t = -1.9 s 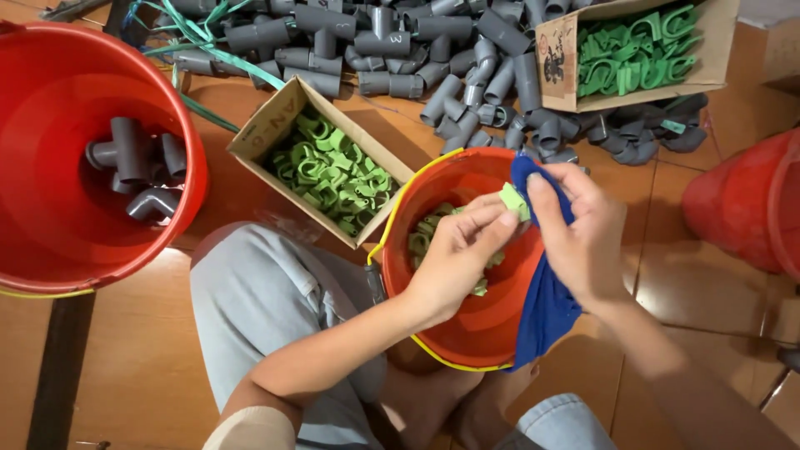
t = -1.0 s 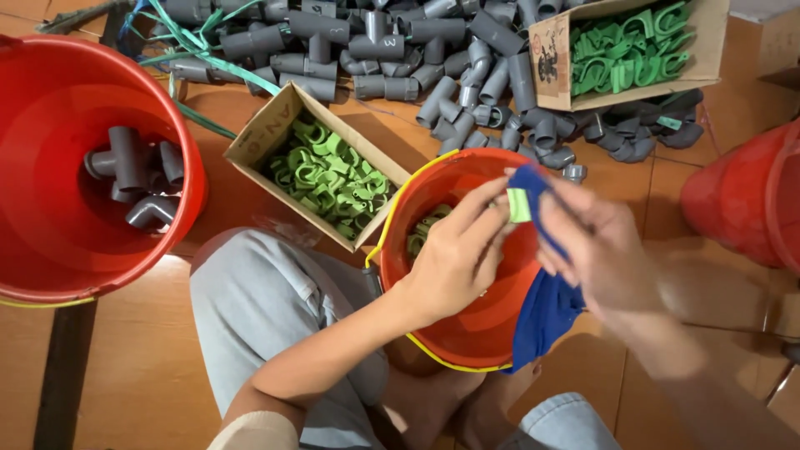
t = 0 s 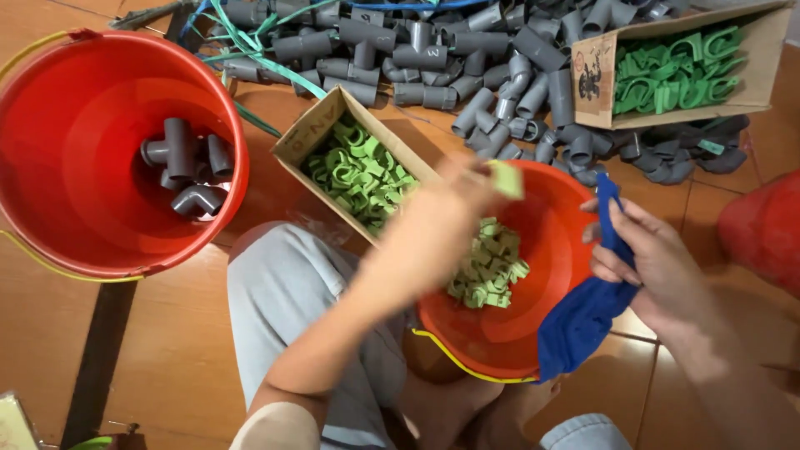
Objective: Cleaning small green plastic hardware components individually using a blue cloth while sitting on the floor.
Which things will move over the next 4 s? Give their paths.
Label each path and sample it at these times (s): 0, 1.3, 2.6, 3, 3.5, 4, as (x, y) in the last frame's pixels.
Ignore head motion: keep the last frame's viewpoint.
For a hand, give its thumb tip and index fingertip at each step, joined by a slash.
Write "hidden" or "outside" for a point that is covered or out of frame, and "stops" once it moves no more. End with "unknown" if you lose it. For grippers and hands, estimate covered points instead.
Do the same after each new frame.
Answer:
blue cloth: (590, 300) (582, 330) (570, 326) (566, 326) (568, 355) (581, 335)
light green plastic clip: hidden (535, 267) (563, 227) (557, 222) (562, 227) (556, 225)
left hand: (478, 217)/(484, 200) (539, 268)/(545, 260) (570, 249)/(566, 197) (567, 241)/(568, 193) (562, 241)/(564, 208) (557, 238)/(557, 192)
right hand: (611, 209)/(587, 206) (556, 284)/(546, 274) (566, 259)/(544, 243) (553, 258)/(535, 238) (571, 255)/(544, 251) (563, 257)/(538, 227)

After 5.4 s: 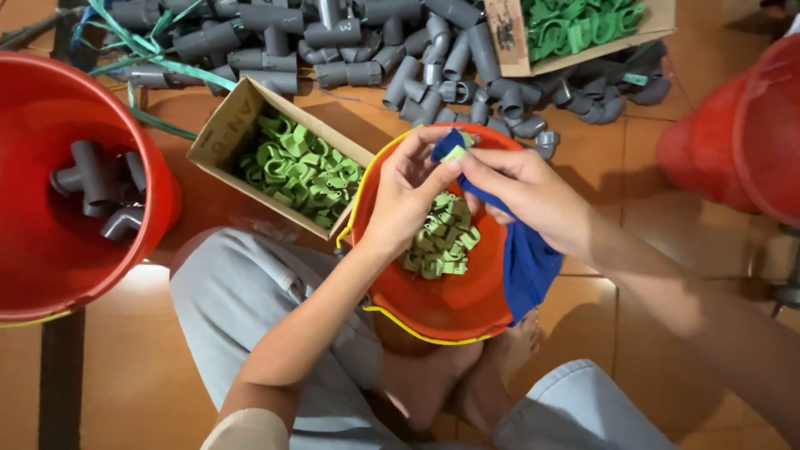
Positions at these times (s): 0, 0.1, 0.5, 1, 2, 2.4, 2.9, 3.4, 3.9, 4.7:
blue cloth: (525, 250) (526, 249) (521, 240) (502, 229) (515, 241) (536, 226) (543, 220) (485, 239) (500, 240) (531, 234)
light green plastic clip: (459, 149) (450, 149) (443, 113) (455, 106) (416, 119) (415, 108) (412, 109) (416, 112) (421, 110) (452, 148)
left hand: (465, 162)/(458, 128) (461, 156)/(455, 123) (431, 126)/(429, 96) (440, 124)/(439, 84) (429, 126)/(421, 81) (438, 128)/(417, 77) (430, 115)/(417, 97) (428, 121)/(416, 95) (432, 124)/(417, 89) (469, 169)/(455, 111)
right hand: (465, 158)/(446, 157) (460, 151)/(451, 157) (454, 100)/(457, 115) (428, 122)/(435, 107) (444, 111)/(436, 101) (430, 132)/(412, 112) (435, 131)/(417, 127) (428, 154)/(415, 130) (429, 141)/(416, 131) (483, 168)/(444, 149)

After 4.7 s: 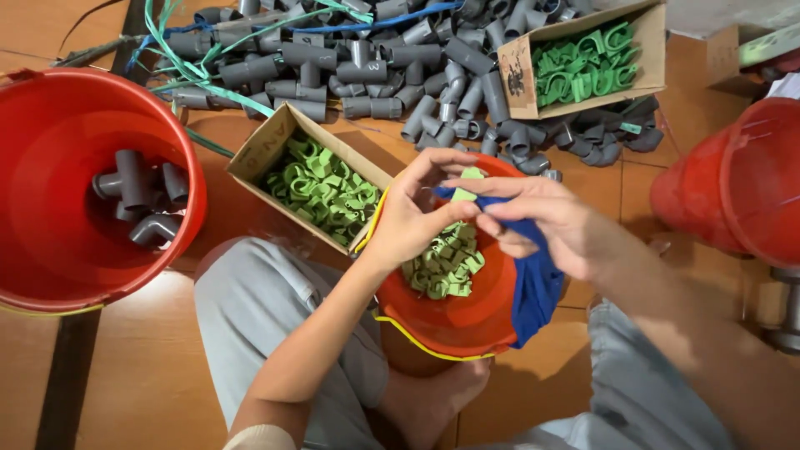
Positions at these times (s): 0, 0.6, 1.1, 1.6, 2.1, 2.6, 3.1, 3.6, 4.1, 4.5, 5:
blue cloth: (535, 273) (533, 276) (530, 273) (530, 281) (535, 278) (522, 293) (523, 283) (535, 263) (555, 243) (527, 271) (529, 279)
light green plastic clip: (466, 188) (466, 203) (467, 216) (464, 232) (463, 222) (461, 224) (459, 226) (499, 215) (495, 198) (490, 214) (481, 197)
left hand: (481, 207)/(472, 155) (465, 194)/(481, 185) (458, 181)/(471, 182) (472, 191)/(477, 214) (465, 189)/(472, 209) (462, 183)/(465, 222) (469, 185)/(470, 233) (492, 197)/(509, 213) (487, 211)/(498, 211) (476, 194)/(499, 199) (462, 188)/(486, 202)
right hand: (494, 208)/(459, 188) (489, 204)/(481, 186) (488, 210)/(482, 203) (474, 222)/(477, 224) (495, 214)/(489, 209) (465, 226)/(465, 207) (474, 227)/(478, 211) (503, 177)/(508, 198) (539, 168)/(527, 159) (488, 192)/(481, 180) (480, 210)/(469, 182)

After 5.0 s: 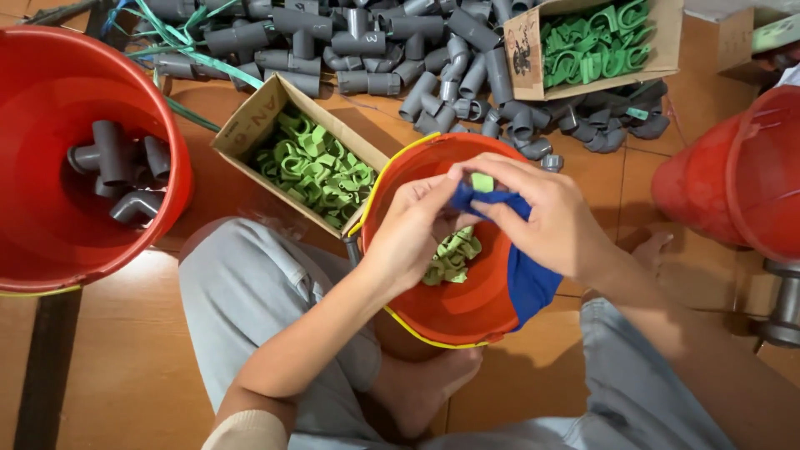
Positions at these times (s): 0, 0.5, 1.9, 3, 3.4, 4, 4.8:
blue cloth: (530, 269) (528, 270) (539, 257) (539, 256) (523, 291) (485, 199) (533, 275)
light green plastic clip: (481, 183) (481, 184) hidden (497, 196) (489, 185) (476, 170) hidden
left hand: (462, 173)/(486, 188) (470, 169)/(482, 190) (495, 215)/(504, 215) (490, 215)/(504, 210) (491, 210)/(501, 218) (470, 200)/(490, 179) (495, 227)/(507, 216)
right hand: (480, 196)/(469, 167) (471, 206)/(470, 167) (495, 186)/(492, 172) (521, 184)/(511, 167) (511, 209)/(495, 201) (499, 217)/(473, 205) (512, 210)/(496, 189)

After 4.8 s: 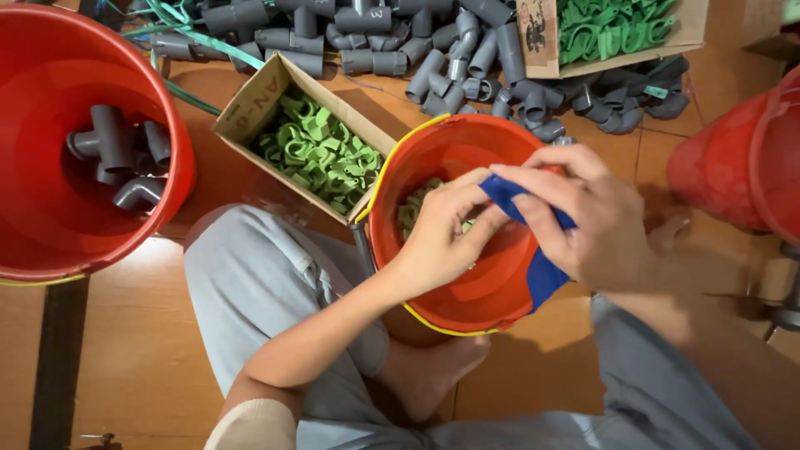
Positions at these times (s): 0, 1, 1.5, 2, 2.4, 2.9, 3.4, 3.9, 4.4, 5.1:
blue cloth: (545, 265) (569, 243) (548, 259) (554, 255) (551, 255) (548, 261) (566, 269) (587, 213) (576, 178) (545, 233)
light green plastic clip: hidden hidden hidden hidden hidden hidden (464, 230) (504, 189) (509, 160) (527, 155)
left hand: (506, 215)/(518, 203) (350, 138)/(334, 125) (413, 197)/(412, 198) (409, 215)/(414, 207) (427, 260)/(434, 239) (434, 261)/(443, 249) (461, 239)/(451, 233) (482, 183)/(510, 168) (488, 166)/(518, 132) (526, 183)/(546, 121)
right hand: (524, 196)/(507, 174) (528, 201)/(518, 196) (505, 216)/(497, 209) (510, 212)/(499, 201) (512, 222)/(500, 216) (504, 228)/(495, 220) (515, 232)/(500, 223) (573, 165)/(563, 148) (577, 137)/(574, 114) (547, 148)/(531, 128)

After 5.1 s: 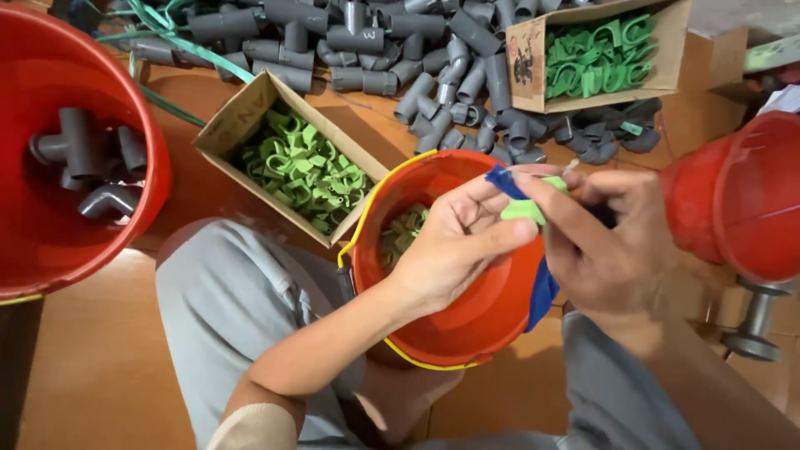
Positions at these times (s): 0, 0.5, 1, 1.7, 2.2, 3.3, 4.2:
blue cloth: (542, 285) (551, 280) (552, 275) (551, 279) (554, 221) (546, 297) (550, 285)
light green plastic clip: (530, 205) (525, 190) (536, 201) (539, 207) (501, 184) (517, 200) (517, 202)
left hand: (528, 235)/(551, 171) (510, 218)/(533, 165) (521, 240)/(539, 165) (524, 246)/(536, 177) (510, 223)/(502, 133) (507, 217)/(517, 194) (515, 222)/(517, 209)
right hand: (549, 196)/(535, 177) (550, 212)/(518, 178) (547, 243)/(522, 201) (550, 247)/(526, 202) (547, 225)/(513, 197) (554, 223)/(531, 204) (561, 225)/(537, 209)

